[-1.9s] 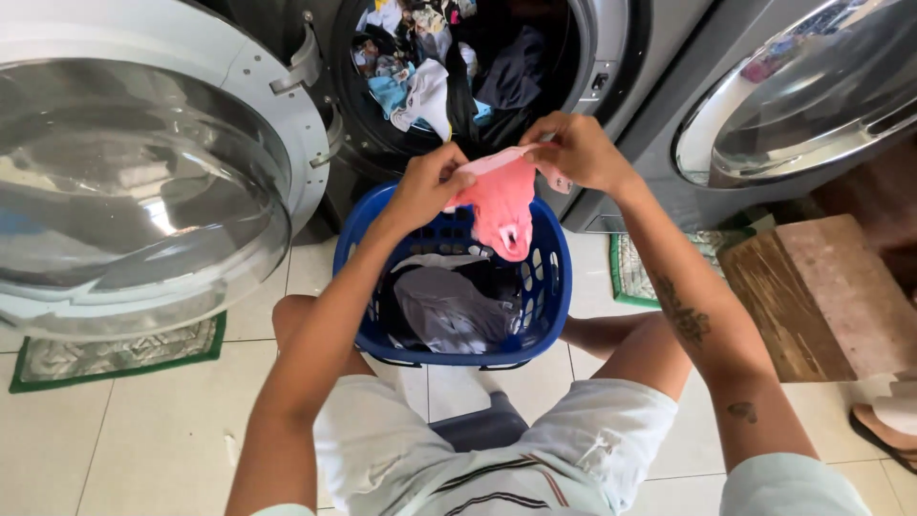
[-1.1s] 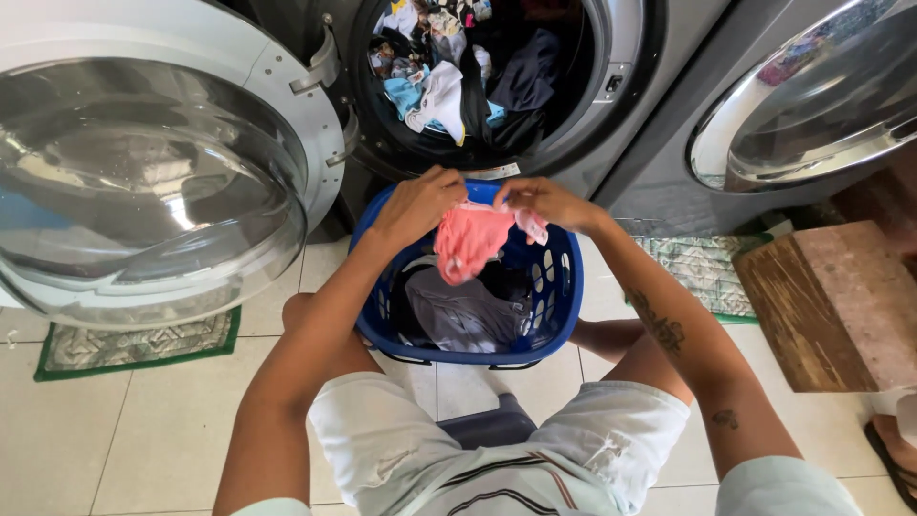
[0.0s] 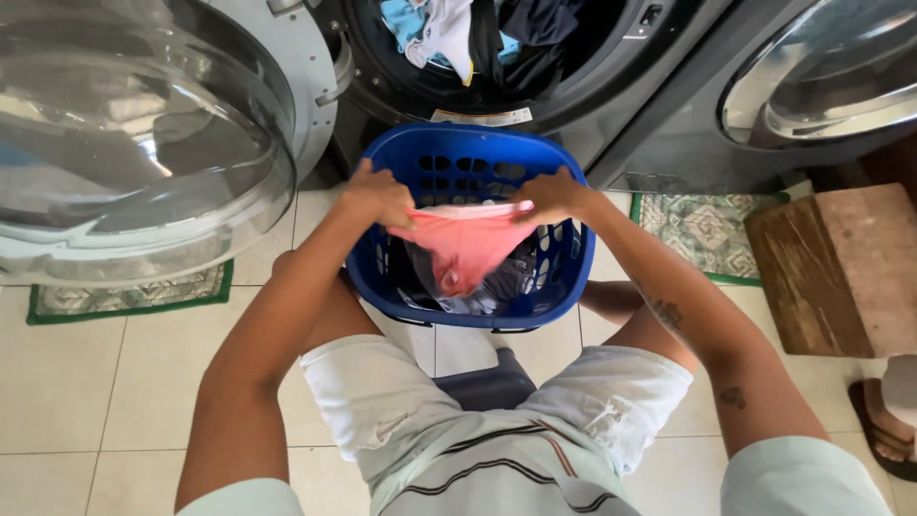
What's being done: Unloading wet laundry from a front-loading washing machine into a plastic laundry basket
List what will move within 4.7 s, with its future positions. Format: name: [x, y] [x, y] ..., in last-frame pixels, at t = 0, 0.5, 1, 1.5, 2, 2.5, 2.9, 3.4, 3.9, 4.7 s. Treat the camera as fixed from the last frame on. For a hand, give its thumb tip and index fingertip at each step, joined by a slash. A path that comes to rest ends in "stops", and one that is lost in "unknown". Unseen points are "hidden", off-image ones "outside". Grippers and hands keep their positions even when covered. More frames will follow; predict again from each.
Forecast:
pink underwear: [464, 244] [468, 234] [465, 263] [468, 253] [457, 288] stops
white underwear with yellow trim: [450, 32] [450, 32] [450, 32] outside outside [478, 172] [471, 253] [479, 245] [471, 239] [471, 239]
small white garment: [418, 52] [418, 52] [418, 52] [418, 52] [418, 52] [418, 52] [418, 52] [459, 47] [470, 82] [473, 211]
left hand: [415, 227]/[396, 222] [428, 190]/[436, 179] [440, 222]/[443, 209] [463, 202]/[468, 195] [466, 80]/[443, 53] [453, 161]/[455, 152] [447, 244]/[444, 237] [465, 251]/[470, 242] [473, 116]/[435, 66] [444, 190]/[449, 190]
right hand: [510, 226]/[514, 214] [522, 210]/[509, 198] [481, 110]/[487, 115] [455, 65]/[467, 37] outside [510, 185]/[509, 157] [503, 187]/[496, 191] [470, 75]/[465, 49] [482, 80]/[481, 66] [506, 227]/[509, 210]

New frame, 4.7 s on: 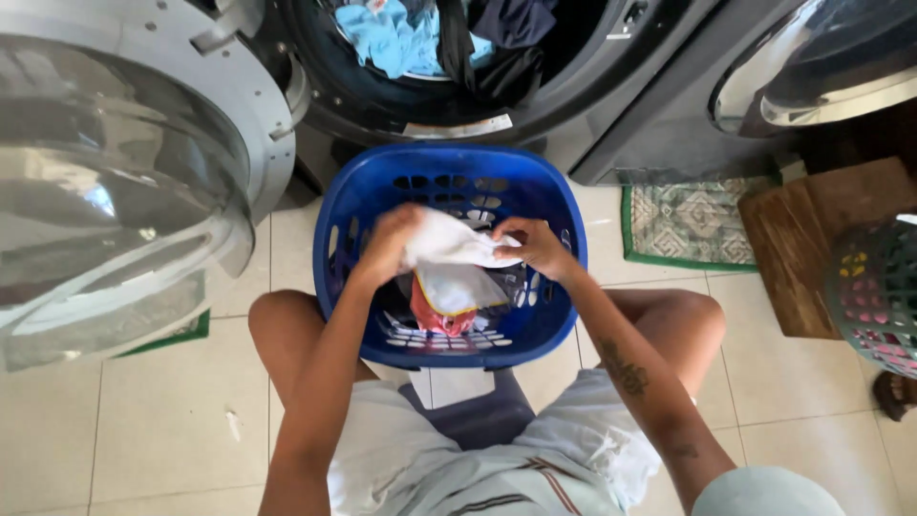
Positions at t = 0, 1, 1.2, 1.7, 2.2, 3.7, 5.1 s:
small white garment: [453, 241] [467, 272] stops
dark navy shorts: [516, 20] outside outside outside [485, 48] [413, 193] [457, 264]
left hand: [421, 219]/[427, 217] [450, 258]/[457, 250] [463, 184]/[474, 185] outside/[485, 3] [467, 92]/[474, 53] [398, 211]/[390, 177] [507, 218]/[505, 91]
right hand: [490, 255]/[492, 236] [500, 45]/[520, 16] outside [457, 101]/[459, 106] [493, 18]/[492, 35] [461, 174]/[467, 135] [496, 186]/[489, 129]

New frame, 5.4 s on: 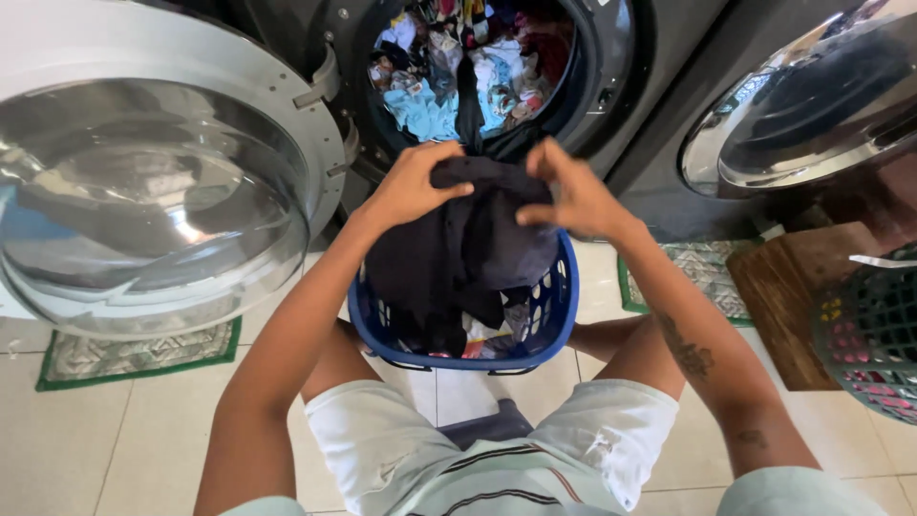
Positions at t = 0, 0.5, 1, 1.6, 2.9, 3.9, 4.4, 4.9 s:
dark navy shorts: [458, 244] [471, 221] [467, 134] [519, 147] [452, 277] stops
light blue garment: [421, 110] [421, 110] [421, 110] [421, 110] [421, 110] [447, 97] [489, 199] [486, 258]
left hand: [473, 194]/[467, 169] [380, 152]/[377, 152] [400, 66]/outside [473, 248]/[452, 217] [451, 320]/[449, 315] [428, 171]/[444, 176] [485, 182]/[484, 182] [486, 354]/[491, 336]
right hand: [517, 220]/[531, 171] [547, 150]/[552, 134] [531, 99]/[552, 30] [574, 70]/[575, 62] [468, 201]/[465, 218] [486, 67]/[497, 76] [530, 247]/[528, 231] [509, 235]/[489, 244]

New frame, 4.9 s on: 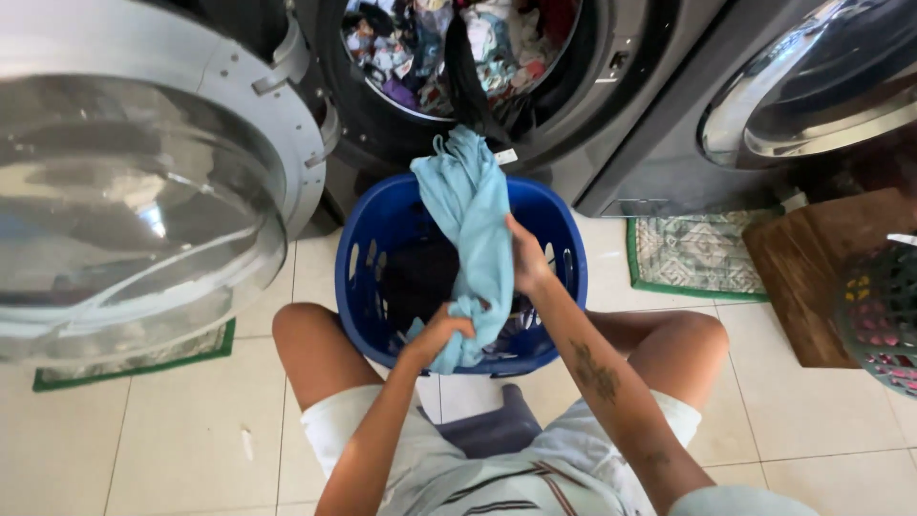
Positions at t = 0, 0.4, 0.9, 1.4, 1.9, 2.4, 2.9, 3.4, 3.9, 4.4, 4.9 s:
light blue garment: [476, 236] [454, 280] [462, 263] [467, 244] [467, 255] [437, 225] [483, 169] [458, 206] [438, 236] [454, 243] [449, 246]
left hand: [479, 334]/[485, 315] [397, 230]/[444, 240] [463, 186]/[473, 180] [346, 157]/[375, 166] [417, 200]/[415, 173] [403, 155]/[402, 66] [457, 253]/[458, 235] [418, 190]/[433, 177] [398, 246]/[396, 242] [457, 266]/[460, 256] [445, 243]/[451, 242]
right hand: [500, 209]/[481, 218] [480, 302]/[464, 267] [474, 221]/[485, 202] [556, 168]/[574, 154] [558, 155]/[559, 121] [473, 197]/[457, 181] [543, 123]/[562, 62] [456, 289]/[489, 218] [477, 247]/[490, 207] [458, 114]/[460, 114] [380, 74]/[382, 70]

